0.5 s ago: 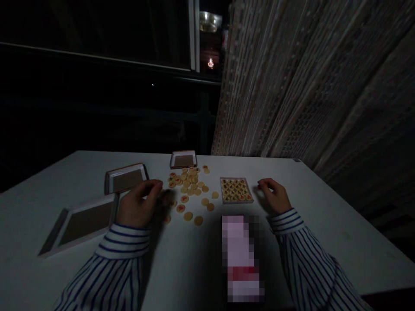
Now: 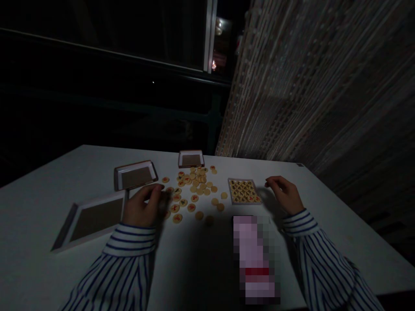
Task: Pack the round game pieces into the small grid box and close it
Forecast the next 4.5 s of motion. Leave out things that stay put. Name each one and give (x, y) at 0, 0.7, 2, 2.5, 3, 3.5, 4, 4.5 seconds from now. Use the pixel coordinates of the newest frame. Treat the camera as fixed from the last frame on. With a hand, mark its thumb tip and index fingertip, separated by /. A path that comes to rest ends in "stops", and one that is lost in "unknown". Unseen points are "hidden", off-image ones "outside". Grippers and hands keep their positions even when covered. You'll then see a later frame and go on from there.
round wooden game piece with red character: (167, 214) (167, 214) (167, 214) (167, 214) (166, 216) (158, 202) (157, 199) (173, 205)
left hand: (160, 187)/(163, 188) (151, 192)/(155, 189) (169, 216)/(172, 208) (169, 220)/(170, 211) (169, 216)/(170, 211) (161, 205)/(162, 196) (165, 202)/(161, 193) (183, 206)/(175, 199)
right hand: (269, 181)/(266, 182) (240, 183)/(238, 184) (192, 203)/(187, 202) (188, 210)/(182, 208) (189, 210)/(183, 207) (198, 205)/(190, 202) (217, 203)/(208, 195) (238, 197)/(232, 194)

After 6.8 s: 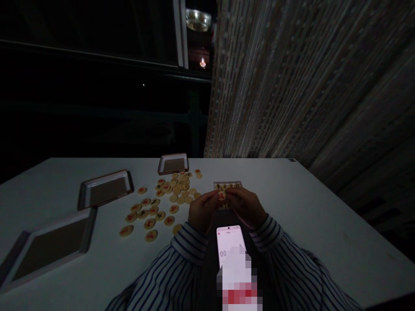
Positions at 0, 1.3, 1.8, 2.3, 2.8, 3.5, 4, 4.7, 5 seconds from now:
round wooden game piece with red character: (222, 196) (224, 196) (224, 196) (224, 196) (224, 197) (227, 196) (233, 193) stops
left hand: (221, 194)/(222, 191) (223, 196)/(222, 192) (223, 196)/(222, 194) (222, 196)/(221, 194) (223, 197)/(221, 193) (223, 197)/(222, 195) (219, 201)/(220, 197) (218, 209)/(222, 206) (219, 211)/(222, 209)
right hand: (228, 196)/(224, 193) (227, 201)/(224, 194) (227, 202)/(225, 193) (228, 201)/(224, 194) (226, 203)/(223, 194) (227, 203)/(225, 193) (234, 199)/(231, 190) (234, 200)/(233, 192) (235, 200)/(234, 192)

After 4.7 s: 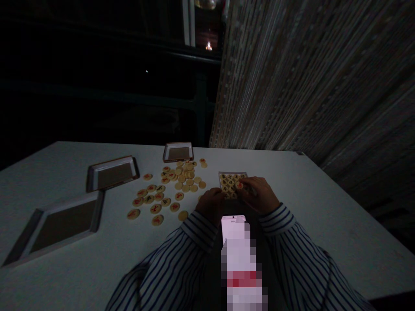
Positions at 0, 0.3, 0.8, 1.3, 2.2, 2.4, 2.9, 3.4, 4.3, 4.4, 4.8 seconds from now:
round wooden game piece with red character: (240, 186) (240, 185) (240, 176) (236, 182) (234, 189) stops
right hand: (239, 191)/(238, 182) (240, 190)/(239, 182) (242, 181)/(237, 174) (238, 186)/(233, 182) (237, 195)/(236, 194) stops

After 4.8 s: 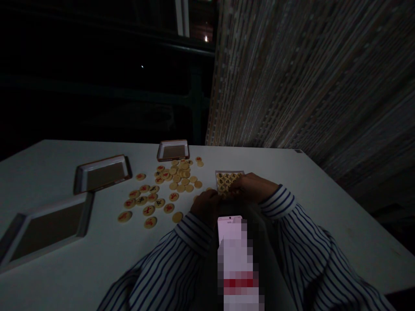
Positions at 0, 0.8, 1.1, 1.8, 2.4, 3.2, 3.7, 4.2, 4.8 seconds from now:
left hand: (218, 203)/(222, 199) (219, 203)/(222, 200) (219, 202)/(222, 200) (222, 202)/(224, 201) (221, 203)/(225, 200) (211, 189)/(215, 185) (185, 174)/(188, 172) (145, 175)/(148, 174) (144, 178)/(147, 178)
right hand: (237, 196)/(230, 194) (237, 197)/(231, 194) (240, 192)/(234, 188) (254, 196)/(251, 180) (252, 202)/(247, 182) (257, 189)/(256, 177) (260, 186)/(258, 178) (242, 173)/(240, 174) (202, 171)/(200, 168)

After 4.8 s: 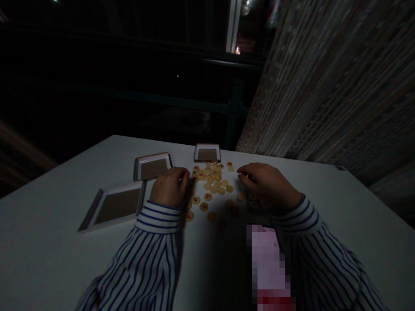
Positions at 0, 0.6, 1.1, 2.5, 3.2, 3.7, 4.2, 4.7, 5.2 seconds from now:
round wooden game piece with red character: (207, 197) hidden hidden (237, 194) (238, 195) stops
left hand: (189, 174)/(189, 175) (212, 196)/(208, 195) (211, 195)/(207, 197) (243, 199)/(235, 193) (244, 205)/(235, 194) (242, 203)/(235, 195) (245, 200)/(239, 195) (244, 198)/(238, 194) (239, 194)/(236, 191)
right hand: (241, 176)/(238, 172) (242, 182)/(238, 178) (241, 183)/(238, 178) (246, 196)/(242, 201) (246, 194)/(243, 198) (248, 193)/(245, 196) (249, 194)/(243, 196) (249, 194)/(244, 196) (248, 194)/(241, 192)

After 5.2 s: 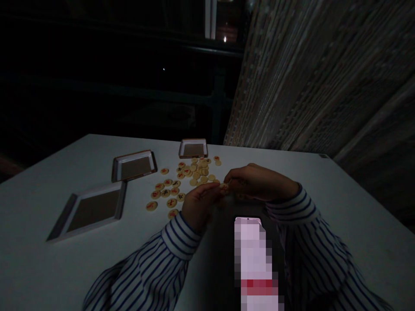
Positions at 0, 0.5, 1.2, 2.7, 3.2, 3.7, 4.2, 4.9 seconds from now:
round wooden game piece with red character: (224, 187) (223, 186) (223, 185) (241, 178) (241, 181) (242, 185) (242, 190) (242, 191)
left hand: (222, 189)/(220, 186) (224, 190)/(222, 186) (223, 189)/(219, 184) (241, 179)/(238, 175) (235, 184)/(234, 182) (231, 195)/(235, 192) (232, 198)/(234, 194) (231, 198)/(233, 195)
right hand: (231, 187)/(224, 187) (228, 187)/(224, 187) (231, 185)/(222, 185) (243, 183)/(237, 178) (244, 186)/(240, 181) (248, 190)/(245, 187) (245, 195)/(244, 191) (243, 196)/(242, 195)

